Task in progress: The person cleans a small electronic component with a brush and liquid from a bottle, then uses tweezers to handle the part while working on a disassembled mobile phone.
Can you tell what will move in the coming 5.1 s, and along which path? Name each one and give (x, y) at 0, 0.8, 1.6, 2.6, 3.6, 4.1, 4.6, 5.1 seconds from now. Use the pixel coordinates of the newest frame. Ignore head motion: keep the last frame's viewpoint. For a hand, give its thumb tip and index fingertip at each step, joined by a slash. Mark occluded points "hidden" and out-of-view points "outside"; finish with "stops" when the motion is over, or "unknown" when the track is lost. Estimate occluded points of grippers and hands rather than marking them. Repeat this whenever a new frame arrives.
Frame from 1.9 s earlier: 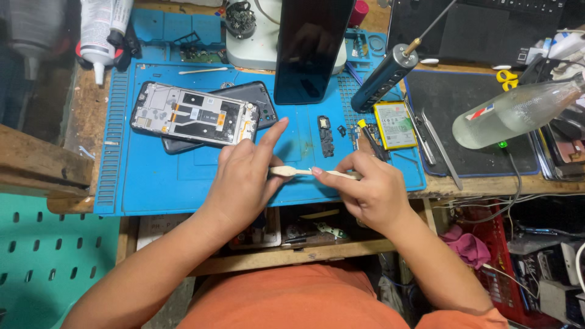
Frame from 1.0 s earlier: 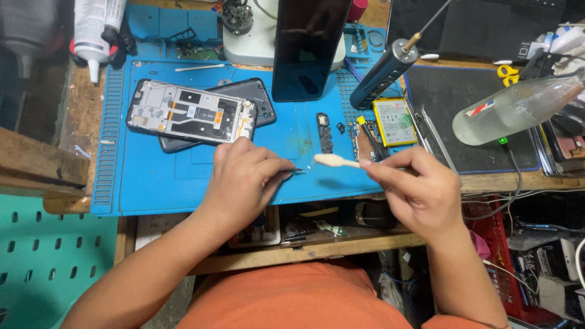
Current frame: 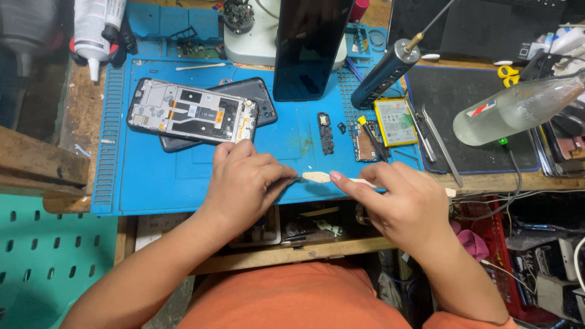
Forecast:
cream toothbrush: (377, 186) (469, 132) (456, 141) stops
curved metal tweezers: (442, 146) (442, 146) (445, 138) (350, 191) (343, 187) (342, 185) (341, 187) (349, 187)
small phone circuit board: (294, 179) (300, 177) (298, 179) (299, 179) (296, 179) (297, 175) (297, 174) (292, 162)
left hand: (291, 183)/(292, 177) (291, 181)/(291, 176) (293, 185)/(292, 177) (293, 184)/(292, 179) (291, 184)/(291, 178) (289, 180)/(290, 175) (291, 183)/(293, 175) (286, 171)/(283, 165)
right hand: (363, 192)/(330, 173) (472, 151)/(466, 129) (442, 143)/(450, 126) (363, 202)/(352, 190) (351, 195)/(344, 187) (341, 192)/(344, 186) (338, 192)/(343, 187) (352, 194)/(349, 188)

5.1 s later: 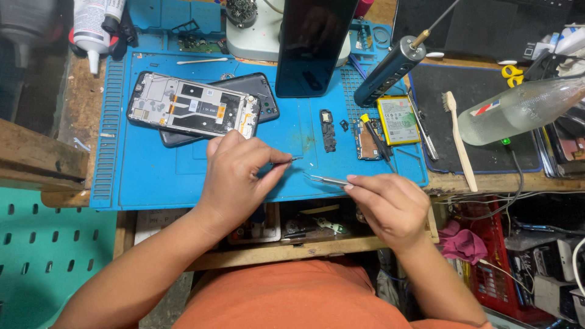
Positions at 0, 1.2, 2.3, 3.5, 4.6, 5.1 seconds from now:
curved metal tweezers: (352, 185) (342, 182) (352, 170) (346, 178) (351, 180) (351, 183)
small phone circuit board: (293, 159) (290, 159) (294, 168) (301, 173) (300, 165) (299, 165)
left hand: (288, 168)/(284, 163) (284, 168)/(282, 163) (288, 176)/(286, 170) (291, 179)/(293, 175) (292, 174)/(290, 168) (292, 174)/(290, 167)
right hand: (354, 193)/(351, 186) (346, 195)/(336, 179) (353, 181)/(348, 167) (355, 187)/(342, 179) (350, 185)/(352, 175) (348, 189)/(345, 176)

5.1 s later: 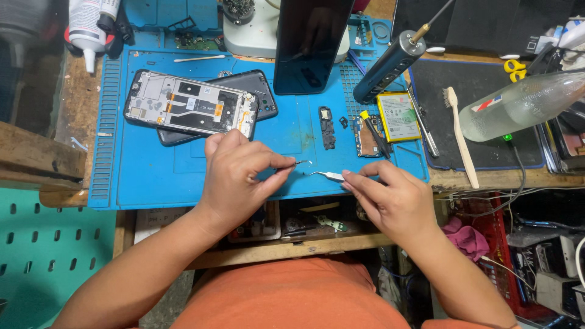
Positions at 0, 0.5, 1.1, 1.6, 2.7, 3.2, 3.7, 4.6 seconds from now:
small phone circuit board: (298, 163) (298, 163) (297, 163) (299, 166) (301, 169) (302, 171) stops
left hand: (291, 172)/(290, 164) (290, 172)/(288, 165) (289, 172)/(288, 165) (290, 175)/(290, 170) (292, 178)/(291, 172) (292, 178)/(293, 174) (292, 182)/(293, 175) (295, 184)/(293, 176)
right hand: (348, 186)/(344, 173) (354, 176)/(355, 171) (363, 195)/(352, 176) (358, 178)/(350, 161) (360, 189)/(353, 180) (360, 193)/(351, 182) (350, 186)/(353, 182) (343, 185)/(347, 175)

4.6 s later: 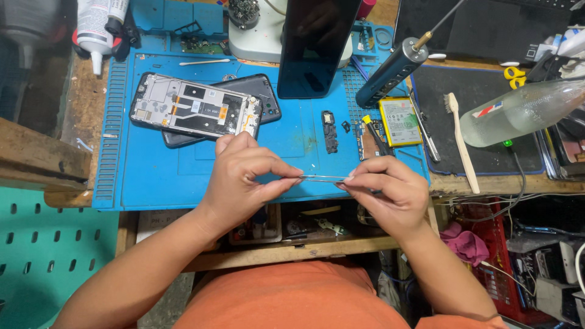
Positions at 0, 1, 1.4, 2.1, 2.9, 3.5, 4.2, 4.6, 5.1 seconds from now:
curved metal tweezers: (347, 180) (352, 185) (348, 185) (360, 188) (351, 185) (349, 182) (352, 182) (347, 181) (368, 176)
small phone circuit board: (302, 176) (305, 174) (303, 174) (304, 171) (303, 174) (303, 175) (300, 166) (296, 161) (299, 165)
left hand: (296, 186)/(295, 177) (296, 183)/(296, 177) (295, 183)/(293, 175) (295, 181)/(295, 175) (296, 176)/(296, 175) (294, 180)/(295, 175) (292, 176)/(291, 169) stops
right hand: (344, 187)/(349, 177) (356, 191)/(354, 185) (348, 190)/(350, 184) (361, 195)/(362, 189) (365, 206)/(353, 189) (351, 190)/(353, 184) (352, 190)/(357, 182) (344, 188)/(348, 178) (369, 183)/(374, 175)

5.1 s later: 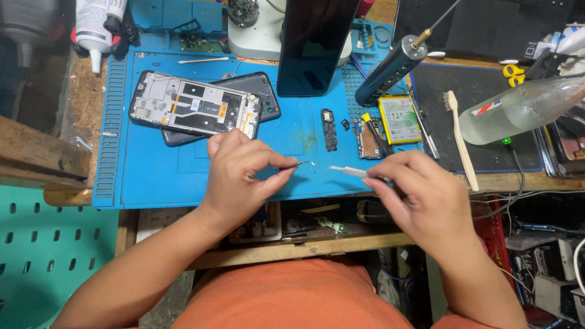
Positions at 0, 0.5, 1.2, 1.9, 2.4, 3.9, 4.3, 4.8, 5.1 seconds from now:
curved metal tweezers: (368, 175) (356, 184) (353, 183) (350, 181) (347, 181) (353, 185) (367, 188) (359, 188) (354, 187)
small phone circuit board: (300, 164) (305, 169) (306, 172) (304, 173) (303, 171) (286, 153) (304, 171) (307, 174) (307, 175)
left hand: (293, 172)/(290, 166) (295, 180)/(295, 173) (297, 181)/(296, 176) (296, 181)/(295, 175) (296, 179)/(295, 173) (279, 159)/(282, 148) (292, 176)/(296, 166) (295, 182)/(297, 174) (291, 180)/(299, 174)
right hand: (370, 182)/(375, 174) (364, 193)/(357, 186) (363, 195)/(354, 185) (349, 188)/(352, 181) (345, 188)/(351, 180) (353, 191)/(354, 186) (368, 193)/(372, 189) (365, 195)/(361, 189) (367, 202)/(358, 187)

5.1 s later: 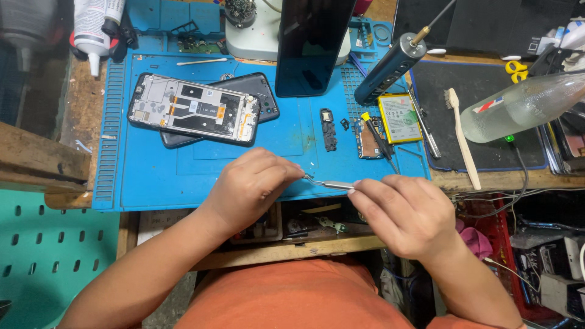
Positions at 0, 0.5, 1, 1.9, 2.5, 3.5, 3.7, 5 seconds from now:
curved metal tweezers: (353, 186) (350, 186) (346, 186) (348, 190) (355, 192) (352, 187) (365, 186) (351, 184)
right hand: (366, 202)/(357, 187) (366, 196)/(359, 185) (350, 192)/(351, 187) (350, 196)/(351, 190) (357, 199)/(358, 194) (364, 201)/(356, 187) (374, 191)/(371, 187) (359, 194)/(355, 185)

